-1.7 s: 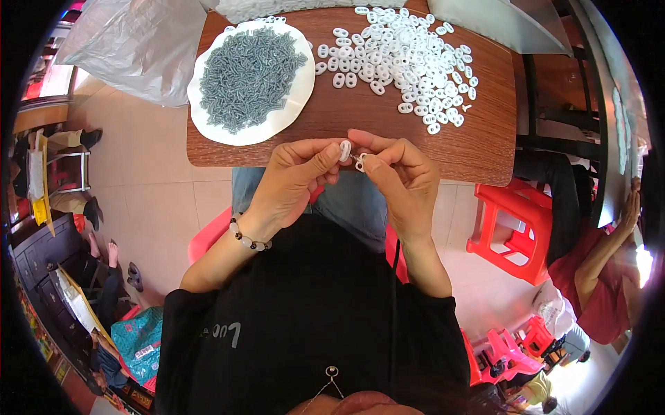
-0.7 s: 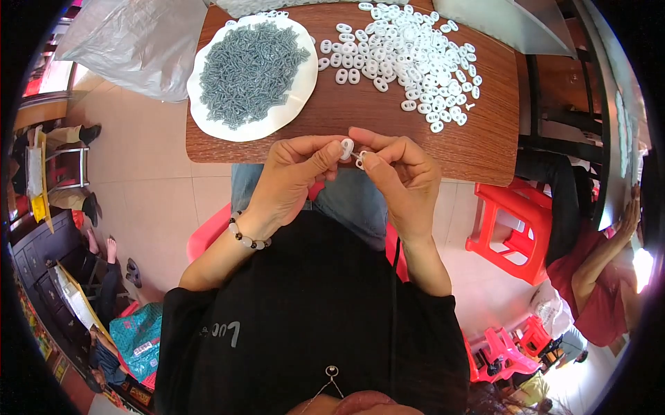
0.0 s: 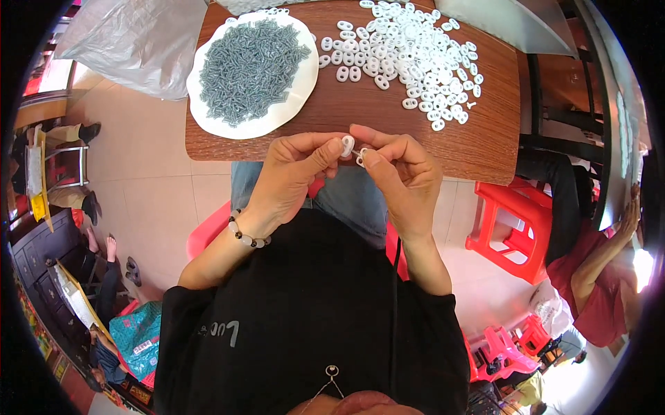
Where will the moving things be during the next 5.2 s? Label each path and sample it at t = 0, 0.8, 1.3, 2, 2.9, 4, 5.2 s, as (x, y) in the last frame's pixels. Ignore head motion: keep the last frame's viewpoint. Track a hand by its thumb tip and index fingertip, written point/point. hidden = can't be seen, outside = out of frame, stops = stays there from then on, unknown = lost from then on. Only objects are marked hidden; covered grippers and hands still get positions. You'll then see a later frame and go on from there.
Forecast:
white oval two-hole cord lock shell: (347, 146) (347, 147) (348, 149) (352, 165) (355, 177) (350, 180) (359, 154)
white plastic cord lock plunger: (363, 157) (361, 157) (358, 157) (357, 175) (359, 187) (353, 188) (363, 156)
left hand: (331, 143)/(346, 141) (332, 145)/(346, 142) (333, 147)/(345, 143) (338, 163)/(348, 164) (348, 176)/(354, 180) (346, 180)/(347, 193) (350, 156)/(357, 172)
right hand: (369, 157)/(370, 161) (370, 156)/(371, 161) (365, 157)/(367, 162) (357, 177)/(344, 132) (361, 194)/(335, 154) (357, 196)/(329, 161) (363, 164)/(341, 144)

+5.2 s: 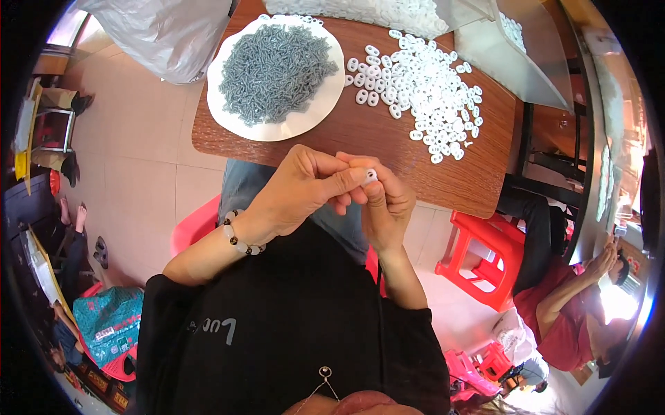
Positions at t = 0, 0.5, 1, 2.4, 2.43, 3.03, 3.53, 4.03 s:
white oval two-hole cord lock shell: (370, 175) (384, 165) (403, 157) (398, 137) (398, 137) (394, 133) (394, 131) (537, 45)
white plastic cord lock plunger: (373, 178) (388, 169) (407, 160) (404, 140) (403, 140) (398, 136) (395, 135) hidden
left hand: (363, 177)/(365, 192) (376, 156)/(383, 173) (392, 149)/(401, 165) (382, 136)/(396, 143) (382, 136)/(396, 144) (376, 132)/(390, 136) (377, 129)/(393, 136) (351, 134)/(368, 146)
right hand: (374, 186)/(352, 163) (406, 176)/(371, 139) (425, 166)/(396, 128) (417, 144)/(402, 118) (417, 144)/(401, 118) (402, 146)/(395, 117) (397, 139)/(391, 119) (549, 54)/(545, 43)

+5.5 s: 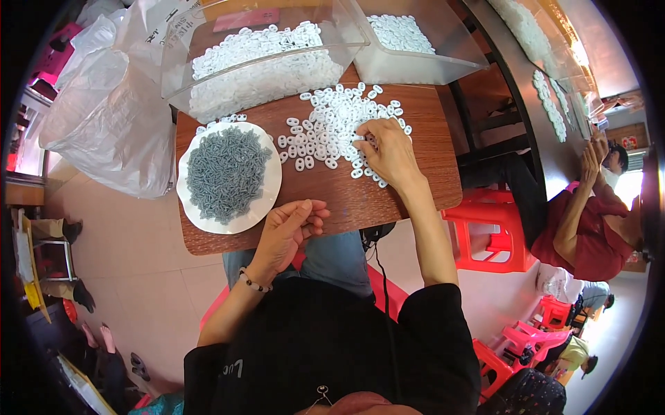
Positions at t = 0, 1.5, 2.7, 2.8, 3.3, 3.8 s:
white plastic cord lock plunger: hidden (342, 182) (325, 216) (324, 218) (323, 217) (336, 211)
right hand: (362, 144)/(364, 134) (347, 186)/(348, 183) (328, 222)/(328, 219) (328, 221)/(329, 220) (328, 220)/(329, 218) (340, 211)/(341, 212)

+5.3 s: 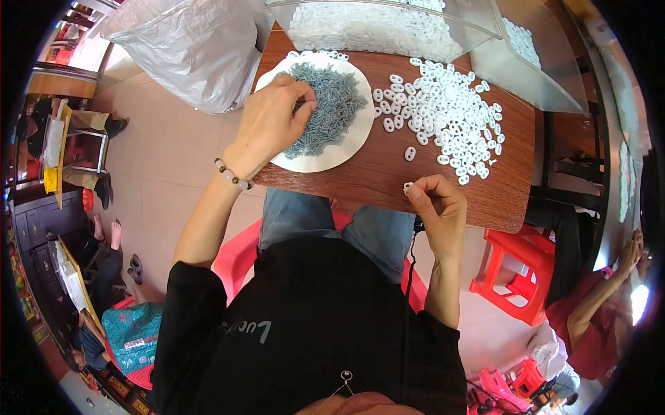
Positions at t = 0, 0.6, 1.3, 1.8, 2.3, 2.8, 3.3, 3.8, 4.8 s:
white plastic cord lock plunger: (408, 188) (406, 188) (380, 162) (364, 146) (335, 134) (327, 140) (351, 126) (402, 187) (395, 191)
small grey spring: hidden (313, 91) (360, 136) (348, 133) (333, 131) (355, 150) (376, 169) (395, 187) (391, 190)
left hand: (310, 108)/(306, 98) (308, 97)/(310, 92) (344, 135)/(356, 135) (336, 138)/(344, 133) (326, 139)/(328, 130) (311, 125)/(322, 134) (316, 135)/(323, 139) (389, 185)/(388, 187) (387, 189)/(383, 192)
right hand: (411, 188)/(412, 192) (409, 188)/(410, 192) (386, 165)/(385, 162) (372, 146)/(367, 139) (341, 142)/(338, 139) (332, 144)/(332, 145) (358, 133)/(359, 120) (407, 189)/(406, 185) (400, 196)/(399, 200)

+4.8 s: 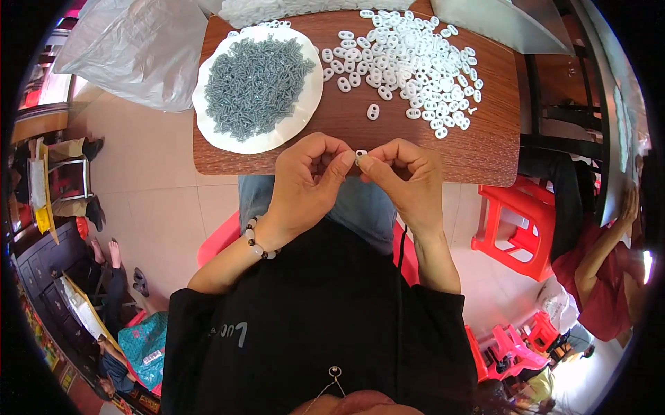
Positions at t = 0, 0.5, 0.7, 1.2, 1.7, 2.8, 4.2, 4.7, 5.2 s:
white oval two-hole cord lock shell: (373, 112) (373, 112) (373, 112) (373, 112) (366, 113) (372, 144) (373, 147) (374, 163) (373, 176)
white plastic cord lock plunger: (361, 157) (362, 154) (363, 153) (403, 152) (420, 153) (389, 157) (384, 154) (381, 172) (379, 186)
small grey spring: (355, 156) (355, 153) (353, 152) (394, 150) (412, 150) (380, 154) hidden hidden hidden
left hand: (350, 156)/(348, 160) (348, 151)/(351, 156) (341, 141)/(354, 152) (369, 134)/(363, 117) (372, 122)/(362, 111) (357, 140)/(369, 139) (359, 145)/(367, 139) (358, 163)/(370, 155) (359, 173)/(371, 176)
right hand: (366, 161)/(366, 165) (366, 160)/(366, 162) (370, 156)/(368, 159) (406, 156)/(404, 159) (425, 157)/(421, 158) (393, 163)/(395, 169) (384, 163)/(388, 168) (383, 175)/(380, 147) (379, 197)/(360, 147)

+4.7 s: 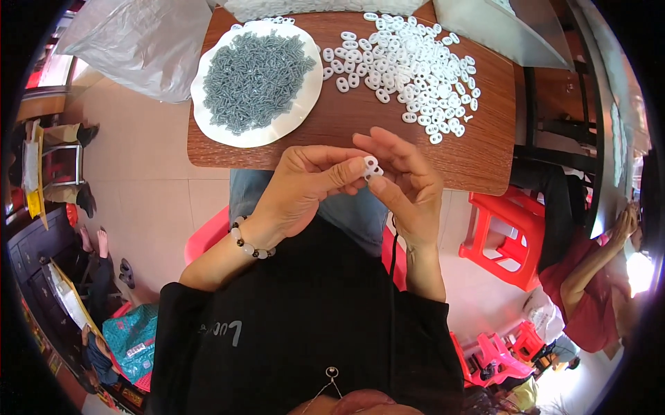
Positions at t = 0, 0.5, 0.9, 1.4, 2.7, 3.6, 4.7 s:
white oval two-hole cord lock shell: (369, 164) (366, 176) (365, 175) (364, 181) (369, 180) (376, 155) (405, 136)
white plastic cord lock plunger: (375, 173) (373, 187) (372, 184) (371, 188) hidden (382, 158) (410, 139)
left hand: (353, 162)/(365, 155) (353, 172)/(365, 177) (356, 172)/(366, 179) (359, 180)/(367, 179) (361, 181)/(369, 183) (367, 146)/(376, 165) (396, 131)/(406, 148)
right hand: (377, 176)/(375, 148) (372, 197)/(355, 147) (375, 194)/(351, 150) (370, 198)/(348, 158) (359, 190)/(350, 167) (391, 162)/(365, 128) (422, 137)/(394, 115)

